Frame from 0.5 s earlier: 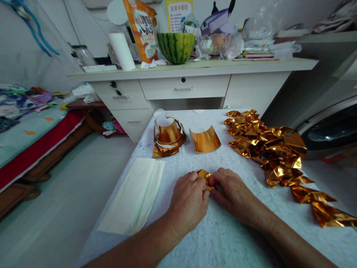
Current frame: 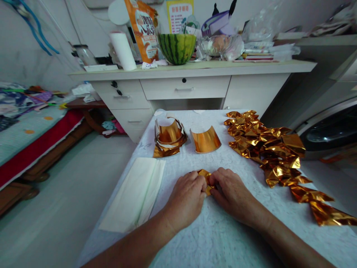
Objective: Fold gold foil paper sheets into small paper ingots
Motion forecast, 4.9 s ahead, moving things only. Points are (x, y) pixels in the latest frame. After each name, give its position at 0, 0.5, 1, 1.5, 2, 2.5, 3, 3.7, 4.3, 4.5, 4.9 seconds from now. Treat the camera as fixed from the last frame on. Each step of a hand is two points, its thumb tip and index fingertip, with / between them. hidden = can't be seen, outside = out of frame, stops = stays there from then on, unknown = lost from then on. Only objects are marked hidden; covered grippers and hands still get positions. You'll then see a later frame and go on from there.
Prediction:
left hand: (202, 194)/(204, 194) (201, 193)/(203, 195) (199, 193)/(204, 196) (196, 177)/(199, 180) (189, 178)/(196, 179) (194, 186)/(198, 188) (193, 186)/(197, 189) (198, 189)/(200, 187) (195, 187)/(196, 193) (195, 188)/(196, 192) (195, 187)/(196, 190)
right hand: (214, 188)/(212, 189) (216, 190)/(212, 188) (224, 191)/(213, 189) (213, 188)/(212, 189) (217, 186)/(215, 191) (218, 194)/(214, 198) (214, 194)/(214, 200) (218, 189)/(217, 194) (212, 191)/(207, 194) (212, 189)/(208, 194) (215, 187)/(210, 187)

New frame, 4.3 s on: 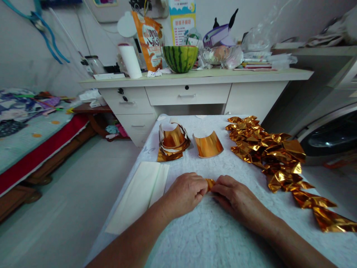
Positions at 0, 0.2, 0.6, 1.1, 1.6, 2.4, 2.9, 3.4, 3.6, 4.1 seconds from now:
small folded gold foil ingot: (210, 184) (210, 185) (209, 187) (208, 187) (208, 187) (207, 187) (207, 187) (204, 186) stops
left hand: (198, 192)/(200, 198) (199, 192)/(199, 197) (199, 191)/(200, 194) (201, 190)/(198, 191) (199, 188)/(198, 188) (196, 186)/(197, 189) (196, 187)/(198, 185) (195, 186)/(201, 190) stops
right hand: (215, 195)/(211, 198) (216, 193)/(211, 198) (218, 192)/(213, 192) (218, 190)/(217, 195) (218, 189)/(216, 191) (218, 188)/(217, 192) (218, 187)/(217, 191) (209, 190)/(211, 194) (210, 189)/(210, 191) (211, 185)/(210, 189)

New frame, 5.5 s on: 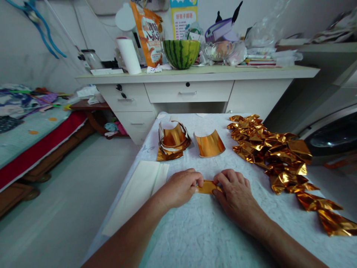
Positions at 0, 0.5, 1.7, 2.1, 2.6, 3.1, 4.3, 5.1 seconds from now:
small folded gold foil ingot: (207, 187) (208, 187) (209, 188) (210, 188) (212, 184) (212, 179) (214, 182) (210, 185)
left hand: (193, 188)/(201, 189) (191, 188)/(201, 189) (190, 192)/(200, 190) (198, 192)/(199, 187) (204, 188)/(204, 192) (201, 178)/(204, 171) (206, 181)/(208, 181) (202, 184)/(207, 183)
right hand: (218, 188)/(214, 186) (225, 189)/(217, 184) (229, 190)/(222, 189) (226, 188)/(222, 190) (221, 188)/(222, 195) (222, 182)/(221, 182) (221, 186)/(224, 190) (220, 188)/(221, 192)

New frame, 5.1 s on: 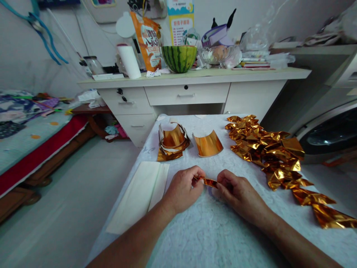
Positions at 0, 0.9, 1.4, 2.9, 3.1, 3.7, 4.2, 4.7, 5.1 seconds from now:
small folded gold foil ingot: (209, 182) (208, 182) (209, 182) (217, 181) (217, 183) (218, 188) (221, 192) stops
left hand: (201, 182)/(206, 181) (197, 180)/(205, 181) (198, 181)/(205, 181) (208, 178)/(208, 177) (210, 180)/(207, 179) (211, 187)/(206, 185) (211, 189)/(207, 188) (212, 186)/(212, 185) (213, 185)/(213, 184)
right hand: (218, 186)/(220, 189) (219, 184)/(218, 189) (219, 182)/(218, 188) (229, 184)/(228, 185) (230, 185)/(227, 185) (231, 191)/(229, 190) (234, 194)/(233, 195) (233, 196)/(233, 196) (230, 192)/(232, 191)

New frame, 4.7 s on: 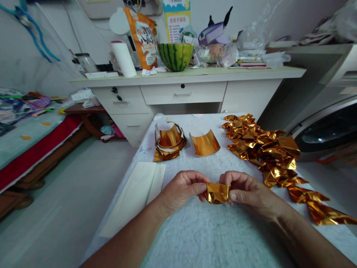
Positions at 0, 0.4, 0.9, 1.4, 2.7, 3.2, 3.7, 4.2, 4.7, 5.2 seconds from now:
small folded gold foil ingot: (218, 193) (216, 191) (216, 192) (219, 192) (213, 179) (212, 181) stops
left hand: (209, 187)/(209, 185) (209, 185)/(210, 185) (211, 188)/(210, 187) (210, 193)/(203, 190) (199, 186)/(208, 189) (201, 183)/(205, 180) (198, 180)/(204, 179) (198, 179)/(204, 179) (200, 180)/(208, 182) (202, 178)/(209, 180)
right hand: (230, 196)/(230, 196) (227, 192)/(229, 191) (228, 192)/(228, 190) (231, 191)/(231, 190) (221, 174)/(222, 177) (219, 177)/(220, 179) (218, 180)/(220, 185) (216, 182)/(218, 189) (218, 180)/(219, 185) (217, 179)/(216, 183)

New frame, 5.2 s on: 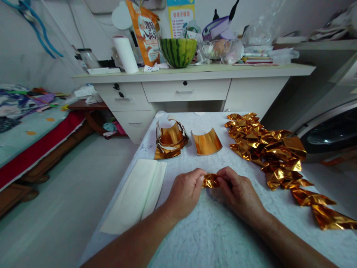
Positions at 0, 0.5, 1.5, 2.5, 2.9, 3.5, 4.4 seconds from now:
small folded gold foil ingot: (210, 181) (211, 181) (212, 178) (211, 181) (209, 178) (216, 182) (216, 188)
left hand: (203, 178)/(210, 179) (202, 178)/(209, 180) (202, 179)/(209, 176) (202, 179)/(207, 180) (199, 179)/(201, 173) (205, 179)/(207, 177) (212, 190)/(203, 186)
right hand: (219, 179)/(217, 182) (219, 179)/(218, 183) (220, 177)/(219, 180) (218, 178)/(218, 185) (221, 185)/(215, 174) (227, 181)/(225, 182) (226, 184)/(226, 184)

